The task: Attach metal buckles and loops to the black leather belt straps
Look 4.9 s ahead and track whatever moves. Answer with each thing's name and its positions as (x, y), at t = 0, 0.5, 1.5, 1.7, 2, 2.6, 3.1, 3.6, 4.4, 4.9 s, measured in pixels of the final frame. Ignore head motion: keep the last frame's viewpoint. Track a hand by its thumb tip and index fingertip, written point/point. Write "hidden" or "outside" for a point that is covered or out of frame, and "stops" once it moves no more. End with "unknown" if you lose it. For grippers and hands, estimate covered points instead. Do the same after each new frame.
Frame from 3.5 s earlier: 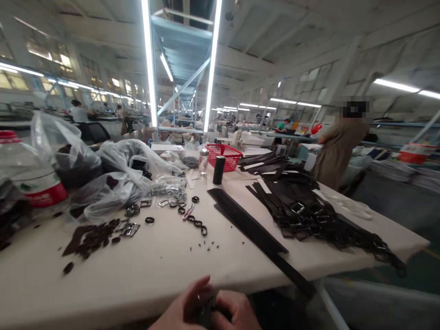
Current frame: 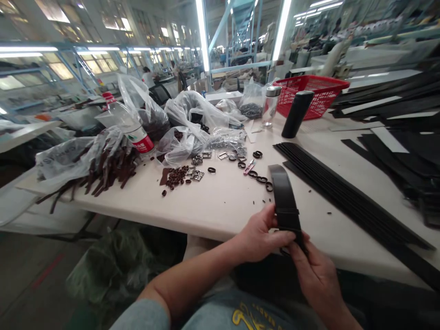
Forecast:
black leather belt strap: (286, 204) (301, 196) (291, 196) (290, 196) (290, 193) (286, 191) (284, 190) (288, 192) (293, 194) (295, 195)
metal belt buckle: (301, 244) (302, 240) hidden hidden hidden hidden hidden (296, 235) (297, 237) (298, 238)
black belt loop: (212, 170) (212, 169) (288, 211) (291, 213) (294, 214) (292, 217) (293, 219) (294, 220) (297, 224) (299, 221)
left hand: (302, 237)/(295, 214) (212, 173)/(217, 171) (290, 214)/(288, 211) (293, 213)/(289, 212) (293, 218)/(289, 211) (292, 221)/(293, 216) (290, 224)/(289, 217) (290, 225)/(290, 218) (296, 230)/(296, 225) (296, 226)/(294, 226)
right hand: (291, 241)/(281, 234) (300, 223)/(290, 221) (289, 226)/(283, 232) (287, 226)/(282, 232) (284, 225)/(281, 233) (291, 224)/(281, 227) (291, 223)/(282, 228) (295, 223)/(285, 228) (293, 228)/(288, 228) (297, 223)/(287, 228)

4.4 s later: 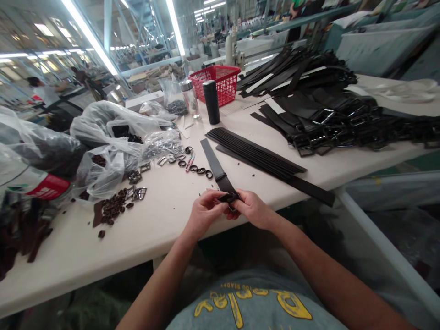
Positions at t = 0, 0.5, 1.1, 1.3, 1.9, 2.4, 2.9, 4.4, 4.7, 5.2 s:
black leather belt strap: (219, 174) (220, 174) (215, 180) (212, 181) (207, 183) (214, 186) (284, 108) hidden hidden hidden
black leather belt strap: (283, 177) (283, 177) (283, 177) (283, 177) (283, 177) (283, 177) (283, 177) (254, 210) (251, 219) (245, 183)
black leather belt strap: hidden hidden hidden hidden hidden hidden hidden (254, 205) (251, 213) (248, 177)
left hand: (228, 203)/(228, 199) (227, 200)/(228, 200) (215, 180)/(224, 179) (220, 188)/(225, 185) (227, 196)/(234, 191) (234, 199)/(239, 189) (228, 203)/(232, 198) (254, 208)/(259, 200) (215, 180)/(229, 181) (207, 150)/(201, 149)
right hand: (226, 202)/(226, 203) (226, 198)/(225, 203) (230, 200)/(230, 210) (226, 199)/(228, 209) (230, 203)/(230, 212) (239, 204)/(231, 210) (294, 109)/(293, 124) (276, 238)/(265, 221) (292, 252)/(282, 239) (290, 207)/(285, 196)

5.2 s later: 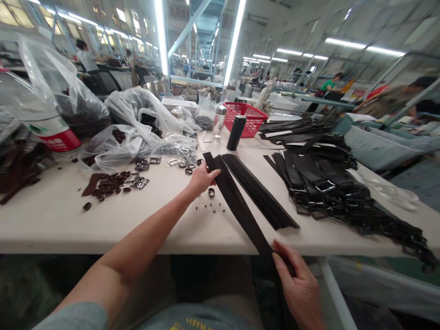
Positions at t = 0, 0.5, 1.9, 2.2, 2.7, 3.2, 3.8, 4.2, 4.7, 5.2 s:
black leather belt strap: (244, 215) (230, 246) (186, 263) (192, 274) (229, 241) (229, 245) (226, 228) (219, 243) (217, 250) (217, 243)
black belt loop: (201, 186) (201, 186) (201, 186) (201, 186) (201, 186) (202, 195) (204, 211) (205, 221) (200, 230) (215, 242)
left hand: (220, 171)/(216, 168) (208, 205)/(210, 201) (181, 268)/(187, 251) (187, 269)/(193, 272) (201, 228)/(202, 236) (212, 189)/(211, 193) (208, 212)/(204, 210) (211, 220)/(209, 217) (211, 224)/(210, 230) (219, 238)/(225, 232)
right hand: (277, 256)/(274, 244) (243, 259)/(239, 241) (191, 267)/(190, 272) (195, 269)/(193, 276) (228, 241)/(228, 244) (227, 245)/(228, 246) (226, 230)/(226, 231) (220, 242)/(217, 245) (217, 249)/(214, 252) (221, 245)/(219, 248)

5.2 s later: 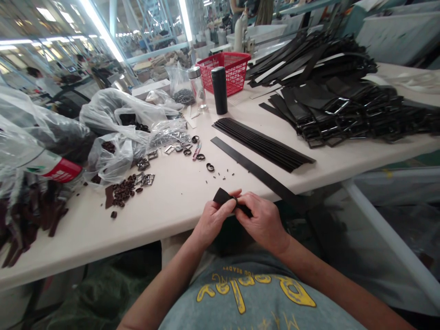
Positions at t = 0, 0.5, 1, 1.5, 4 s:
metal belt buckle: (147, 179) (147, 179) (148, 178) (160, 171) (237, 205)
left hand: (233, 198)/(238, 191) (212, 195)/(216, 192) (149, 179)/(153, 181) (159, 176)/(157, 179) (229, 198)/(216, 180)

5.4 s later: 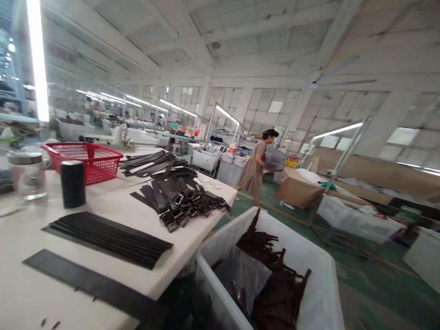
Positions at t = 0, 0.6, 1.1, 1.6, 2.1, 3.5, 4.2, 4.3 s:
black leather belt strap: hidden hidden hidden hidden outside (27, 323) (31, 310) (33, 311)
black belt loop: hidden hidden hidden hidden hidden outside (33, 309) (35, 308)

